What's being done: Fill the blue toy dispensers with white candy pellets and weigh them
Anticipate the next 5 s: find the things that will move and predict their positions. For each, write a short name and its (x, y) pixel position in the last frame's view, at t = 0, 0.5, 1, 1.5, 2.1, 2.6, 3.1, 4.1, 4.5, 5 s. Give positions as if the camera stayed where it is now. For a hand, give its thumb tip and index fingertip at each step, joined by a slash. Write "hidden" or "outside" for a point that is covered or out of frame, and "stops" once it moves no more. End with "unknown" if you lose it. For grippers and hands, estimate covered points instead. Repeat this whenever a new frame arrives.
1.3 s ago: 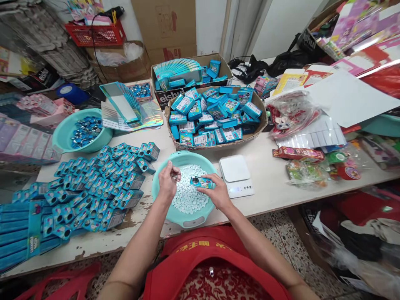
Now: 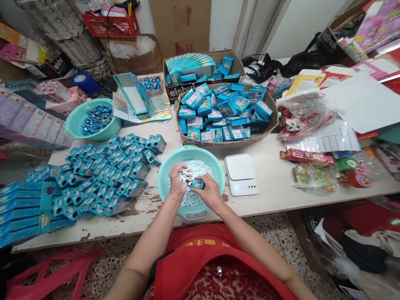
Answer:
blue toy dispenser: (196, 183) (200, 180) (201, 178) (207, 176) (245, 162) stops
blue toy dispenser: (208, 136) (208, 136) (208, 136) (208, 136) (209, 135) (217, 144) (214, 181) (214, 184) (201, 186) (203, 185)
handful of white candy pellets: (186, 175) (191, 174) (192, 169) hidden hidden hidden hidden (189, 182) (191, 175) (193, 175)
left hand: (184, 163)/(183, 167) (186, 155)/(190, 165) (188, 152)/(191, 161) (181, 147)/(187, 156) (209, 135)/(217, 132) (211, 147)/(209, 146) unknown
right hand: (192, 188)/(194, 179) (196, 184)/(199, 175) (196, 181)/(199, 171) (203, 177)/(207, 169) (247, 159)/(251, 157) (221, 162)/(232, 147) (209, 185)/(216, 183) (211, 185)/(217, 178) (199, 189)/(201, 181) (197, 188)/(201, 180)

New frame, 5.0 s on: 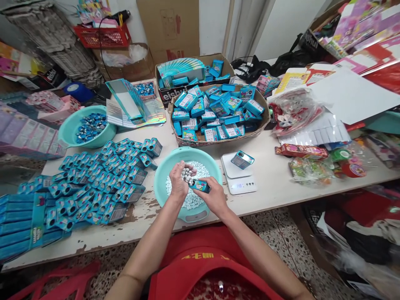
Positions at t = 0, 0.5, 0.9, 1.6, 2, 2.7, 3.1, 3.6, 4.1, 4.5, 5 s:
blue toy dispenser: (242, 160) (242, 160) (242, 160) (242, 160) (242, 160) (242, 160) (242, 160) (242, 160) (242, 160) (243, 159) (199, 176)
blue toy dispenser: (199, 185) (203, 185) (200, 185) (206, 178) (198, 183) (199, 180) (199, 179) (203, 180) (278, 178) stops
handful of white candy pellets: (189, 175) (193, 177) (191, 177) (187, 177) (185, 177) (188, 172) (190, 171) (179, 167) (189, 181) (192, 177) (189, 167)
left hand: (184, 161)/(188, 166) (192, 161)/(192, 166) (188, 164)/(191, 166) (202, 191)/(200, 190) (182, 167)/(182, 172) (184, 156)/(185, 165) (188, 155)/(188, 163) (179, 153)/(178, 159) (193, 168)/(192, 175) (194, 167)/(193, 171) (181, 151)/(186, 161)
right hand: (194, 188)/(197, 180) (197, 187)/(200, 178) (196, 189)/(197, 179) (204, 181)/(207, 172) (195, 187)/(196, 178) (194, 183)/(197, 175) (194, 182)/(196, 173) (200, 185)/(204, 175) (281, 176)/(288, 177) (246, 159)/(255, 155) (195, 179)/(197, 171)

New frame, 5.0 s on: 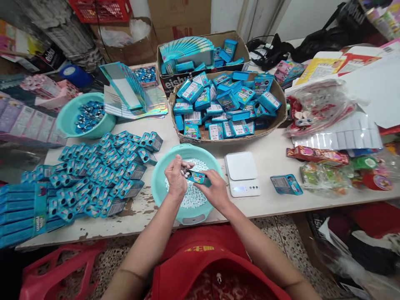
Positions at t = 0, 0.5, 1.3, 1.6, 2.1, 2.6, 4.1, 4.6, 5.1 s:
blue toy dispenser: (198, 178) (200, 176) (247, 164) (247, 163) (247, 163) (247, 163) (156, 178) (144, 171) (143, 173)
blue toy dispenser: (286, 184) (286, 184) (286, 184) (286, 184) (286, 184) (286, 184) (286, 184) (267, 171) (246, 164)
left hand: (178, 154)/(184, 165) (183, 156)/(191, 157) (191, 170)/(189, 170) (195, 171)/(193, 171) (202, 172)/(201, 173) (235, 160)/(236, 156) (157, 187)/(150, 175) (146, 175)/(137, 169) (189, 171)/(189, 169)
right hand: (193, 183)/(196, 174) (197, 179)/(201, 172) (249, 165)/(253, 160) (267, 182)/(270, 178) (256, 211)/(256, 209) (265, 213)/(265, 211) (230, 179)/(254, 163) (266, 173)/(275, 169) (263, 187)/(272, 181)

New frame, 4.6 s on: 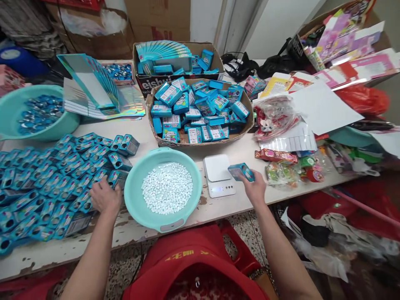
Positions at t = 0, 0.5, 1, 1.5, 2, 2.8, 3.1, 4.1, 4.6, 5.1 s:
blue toy dispenser: (241, 172) (224, 167) (224, 167) (224, 167) (224, 167) (184, 190) (210, 181) (224, 168) stops
blue toy dispenser: (171, 134) (171, 134) (171, 134) (171, 134) (171, 134) (171, 134) (171, 134) (174, 135) (176, 128) (204, 192)
left hand: (120, 183)/(109, 177) (169, 177)/(169, 174) (204, 162)/(204, 160) (192, 162)/(192, 164) (177, 184)/(176, 192) (162, 163)/(167, 177) (170, 176)/(168, 177) (176, 138)/(172, 127) (166, 126)/(166, 121) (189, 201)/(188, 192)
right hand: (240, 174)/(247, 170) (237, 188)/(245, 182) (233, 211)/(235, 209) (243, 207)/(244, 204) (222, 166)/(228, 161) (179, 193)/(180, 184) (207, 181)/(211, 173) (222, 182)/(227, 174) (215, 182)/(218, 173) (211, 195)/(217, 188)

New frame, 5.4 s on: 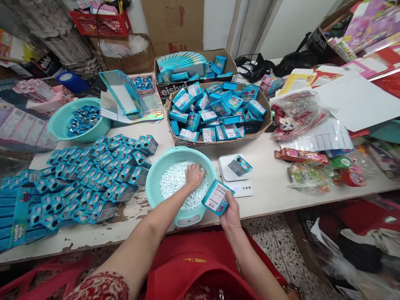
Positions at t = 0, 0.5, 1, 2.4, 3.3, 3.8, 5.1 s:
blue toy dispenser: (218, 197) (214, 193) (214, 189) (189, 190) (195, 184) (204, 176) (190, 187)
left hand: (203, 172)/(202, 170) (188, 190)/(183, 184) unknown
right hand: (229, 189)/(224, 187) (225, 187)/(219, 185) (221, 186)/(220, 184) (185, 193)/(190, 183) (194, 188)/(198, 179) (202, 179)/(207, 173) (186, 191)/(189, 183)

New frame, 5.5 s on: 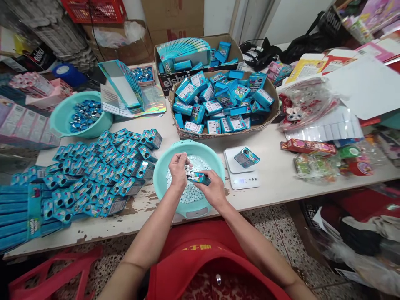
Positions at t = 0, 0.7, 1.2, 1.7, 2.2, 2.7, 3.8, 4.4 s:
blue toy dispenser: (198, 178) (202, 178) (205, 172) (208, 171) (270, 176) (294, 176) (298, 176) (293, 175)
handful of white candy pellets: (189, 169) (190, 167) (191, 166) (190, 171) (190, 175) (248, 144) (205, 159) hidden
left hand: (189, 153)/(188, 158) (193, 151)/(192, 157) (190, 149)/(189, 155) (200, 163)/(199, 165) (187, 164)/(189, 167) (245, 126)/(243, 139) (204, 151)/(206, 152) (211, 166)/(207, 166)
right hand: (196, 181)/(199, 173) (197, 182)/(199, 173) (204, 177)/(206, 168) (205, 178)/(206, 168) (272, 181)/(271, 173) (299, 178)/(300, 175) (302, 178)/(304, 175) (297, 177)/(299, 174)

